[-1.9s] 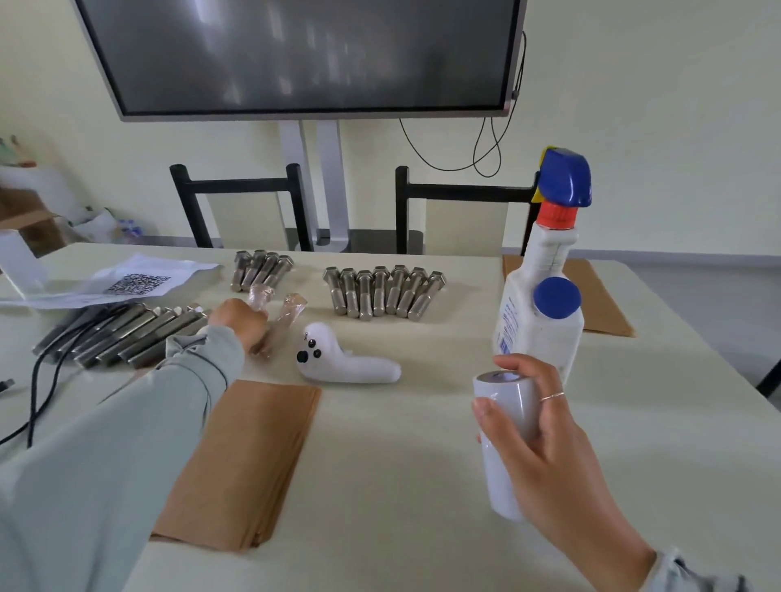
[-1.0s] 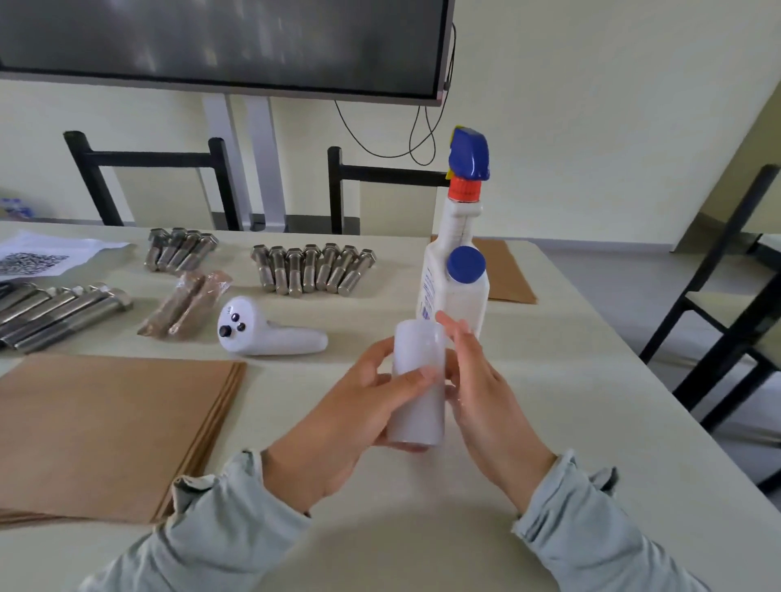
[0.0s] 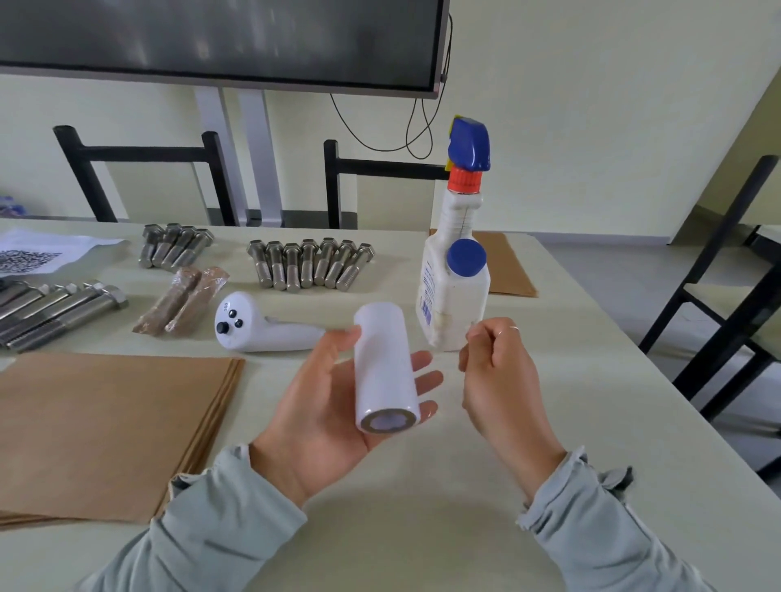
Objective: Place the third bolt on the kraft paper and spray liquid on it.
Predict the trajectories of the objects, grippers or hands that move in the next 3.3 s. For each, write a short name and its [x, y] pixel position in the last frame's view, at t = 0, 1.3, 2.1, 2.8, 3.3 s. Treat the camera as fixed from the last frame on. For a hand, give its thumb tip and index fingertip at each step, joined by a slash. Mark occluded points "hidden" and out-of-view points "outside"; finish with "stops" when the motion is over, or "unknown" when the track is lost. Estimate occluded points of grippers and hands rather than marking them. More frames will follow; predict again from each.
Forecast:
white roll of plastic wrap: [384, 367] [244, 406] [251, 425] [259, 435] [219, 437]
left hand: [377, 333]/[416, 348] [212, 382]/[283, 354] [290, 378]/[274, 395] [277, 377]/[259, 399] [215, 376]/[254, 332]
right hand: [478, 325]/[466, 339] [524, 318]/[518, 334] [548, 395]/[538, 372] [593, 375]/[577, 376] [449, 443]/[439, 373]

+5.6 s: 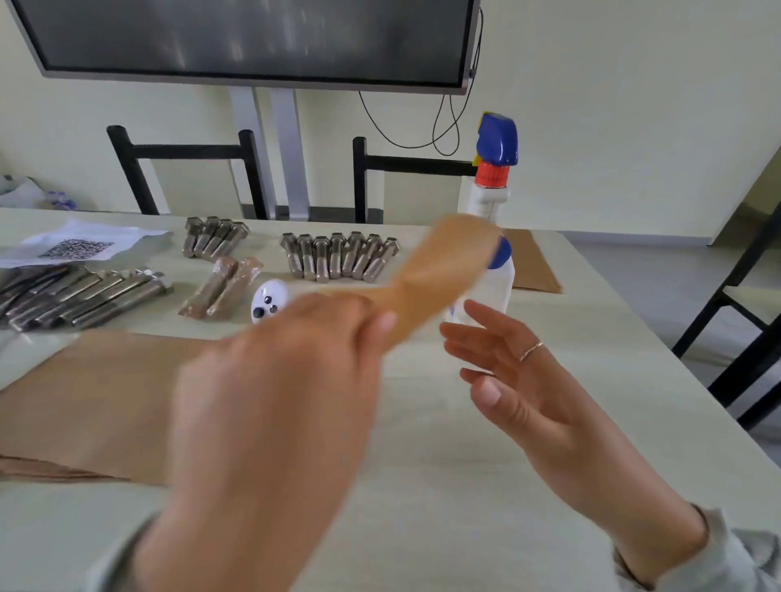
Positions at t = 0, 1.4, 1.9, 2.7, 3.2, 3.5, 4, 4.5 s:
kraft paper sheet: [427, 278] [426, 423] [428, 425] [419, 429] stops
steel hex bolt: [381, 260] [381, 260] [381, 260] [391, 240] [397, 228] [427, 334] [423, 407] [431, 404]
left hand: [355, 310]/[342, 336] [383, 431]/[364, 438] [375, 453]/[361, 451] [388, 249]/[385, 239] [399, 212]/[388, 181] [424, 322]/[401, 290] [421, 415]/[412, 395] [414, 373]/[404, 399]
right hand: [475, 390]/[453, 309] [502, 395]/[499, 357] [467, 374]/[458, 351] [411, 367]/[447, 395] [423, 335]/[437, 330] [415, 354]/[417, 337] [425, 421]/[413, 396] [503, 216]/[533, 189]

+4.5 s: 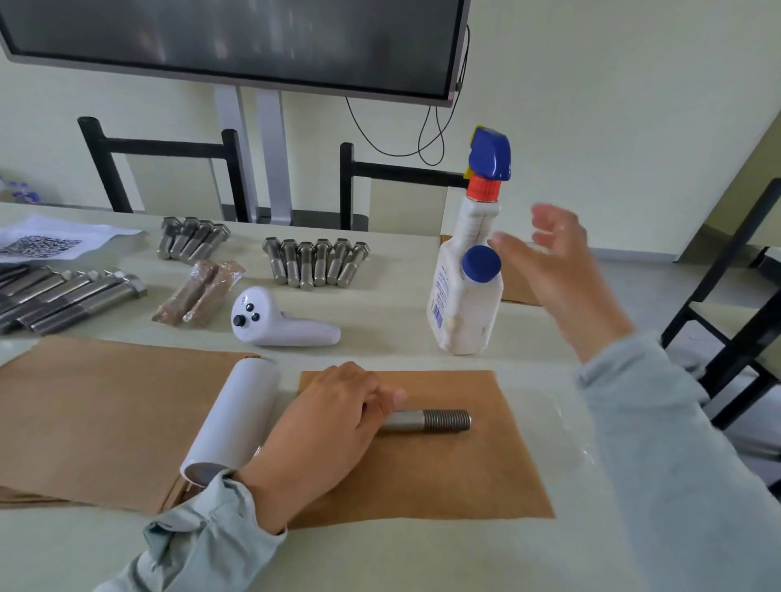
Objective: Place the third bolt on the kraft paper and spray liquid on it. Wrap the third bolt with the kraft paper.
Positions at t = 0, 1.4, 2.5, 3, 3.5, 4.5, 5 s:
kraft paper sheet: [415, 452] [415, 452] [410, 438] [415, 406] [402, 402] [406, 409] [412, 442]
white spray bottle with blue trigger head: [470, 251] [653, 465] [521, 262] [515, 256] stops
left hand: [403, 389]/[392, 415] [376, 395]/[334, 435] [368, 470]/[352, 473] [362, 418]/[351, 419] [364, 389]/[347, 399] [343, 452]/[355, 430] [313, 475]/[342, 516]
right hand: [494, 231]/[523, 205] [518, 376]/[513, 360] [507, 178]/[523, 183] [499, 188]/[513, 206] [437, 433]/[421, 424] [516, 356]/[505, 312] [441, 433]/[434, 411]

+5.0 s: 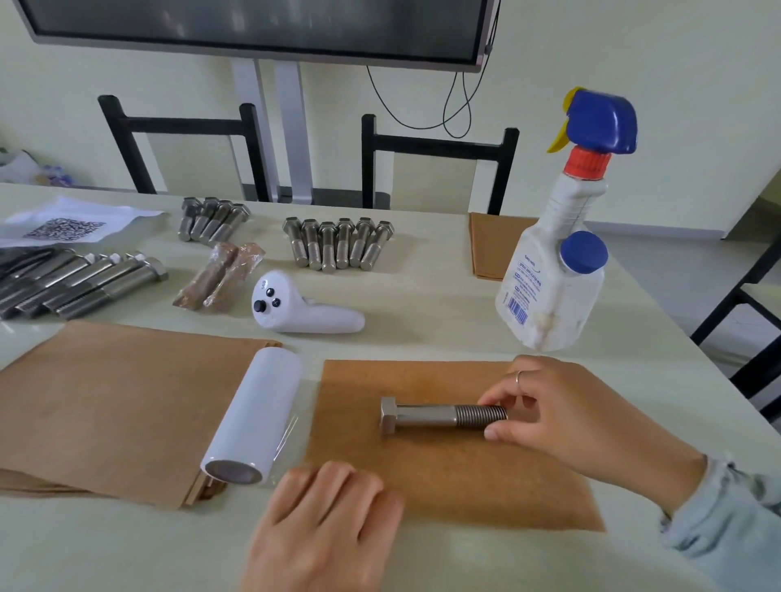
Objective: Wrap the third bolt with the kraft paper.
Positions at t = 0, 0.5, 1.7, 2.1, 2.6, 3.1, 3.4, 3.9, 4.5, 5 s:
kraft paper sheet: [445, 446] [441, 445] [429, 400] [431, 402] [431, 395] [426, 406] [424, 415] [422, 426] [436, 432] [454, 438]
left hand: [338, 478]/[368, 520] [370, 465]/[375, 497] [405, 416]/[381, 438] [395, 445]/[382, 440] [397, 423]/[382, 437] [403, 414]/[382, 436] [398, 413]/[380, 437] [376, 418]/[371, 411] [346, 485]/[394, 466] [449, 404]/[436, 390]
right hand: [474, 431]/[466, 407] [467, 440]/[456, 409] [450, 420]/[428, 403] [443, 372]/[436, 326] [452, 354]/[457, 361] [437, 434]/[430, 407] [436, 431]/[437, 402] [461, 444]/[453, 428] [467, 423]/[473, 439] [496, 468]/[471, 461]

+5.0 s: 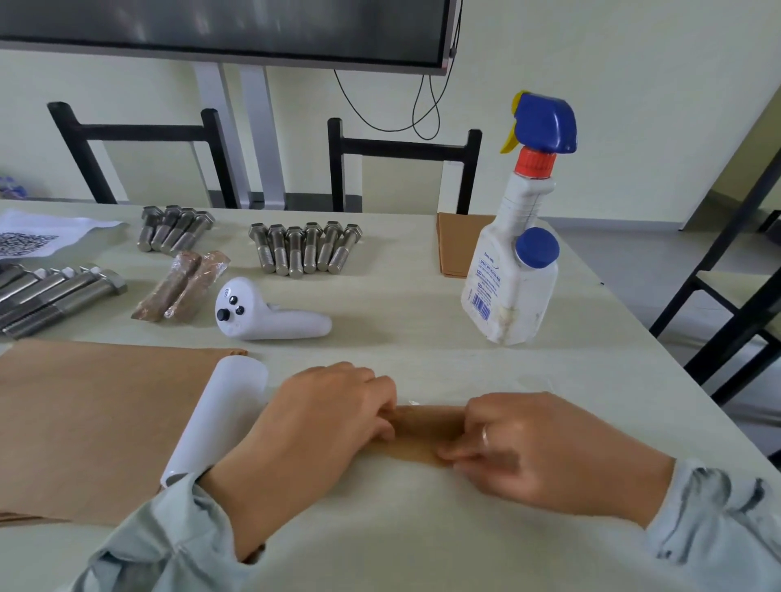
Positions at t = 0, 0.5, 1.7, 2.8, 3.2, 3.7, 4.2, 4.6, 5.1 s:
kraft paper sheet: [417, 433] [430, 437] [413, 407] [423, 405] [427, 406] [430, 412] [433, 418] [432, 422] [430, 424]
left hand: [413, 401]/[401, 388] [387, 451]/[379, 437] [413, 395]/[415, 372] [374, 410]/[376, 413] [399, 404]/[393, 411] [402, 420]/[404, 414] [400, 441]/[409, 418] [400, 456]/[411, 427] [402, 454]/[413, 426]
right hand: [458, 460]/[437, 455] [455, 388]/[461, 391] [406, 423]/[393, 377] [466, 407]/[467, 407] [486, 407]/[468, 401] [478, 414]/[465, 402] [469, 403]/[472, 402] [493, 418]/[470, 382] [454, 408]/[442, 416]

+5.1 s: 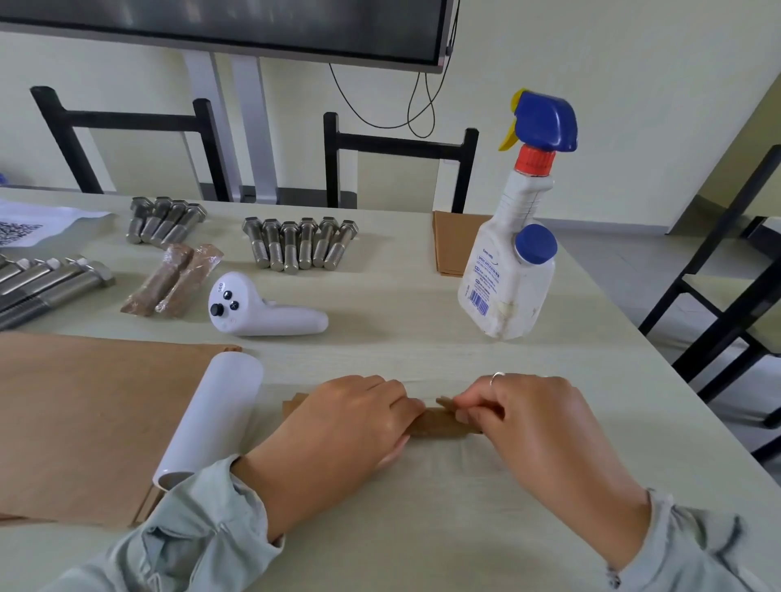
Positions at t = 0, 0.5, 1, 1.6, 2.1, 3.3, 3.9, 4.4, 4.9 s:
kraft paper sheet: [427, 422] [416, 422] [384, 421] [380, 423] [389, 421] [389, 424] [381, 420] [384, 422] [388, 422]
left hand: [398, 453]/[409, 425] [385, 472]/[393, 428] [350, 489]/[343, 452] [352, 432]/[358, 420] [346, 424]/[343, 431] [315, 458]/[327, 454] [319, 379]/[317, 396] [328, 379]/[335, 401] [328, 423]/[359, 388]
right hand: [452, 407]/[439, 415] [455, 459]/[461, 455] [443, 428]/[457, 428] [451, 444]/[467, 441] [450, 452]/[451, 442] [448, 451]/[452, 440] [450, 448]/[449, 439] [446, 444]/[451, 436] [442, 447]/[447, 436]

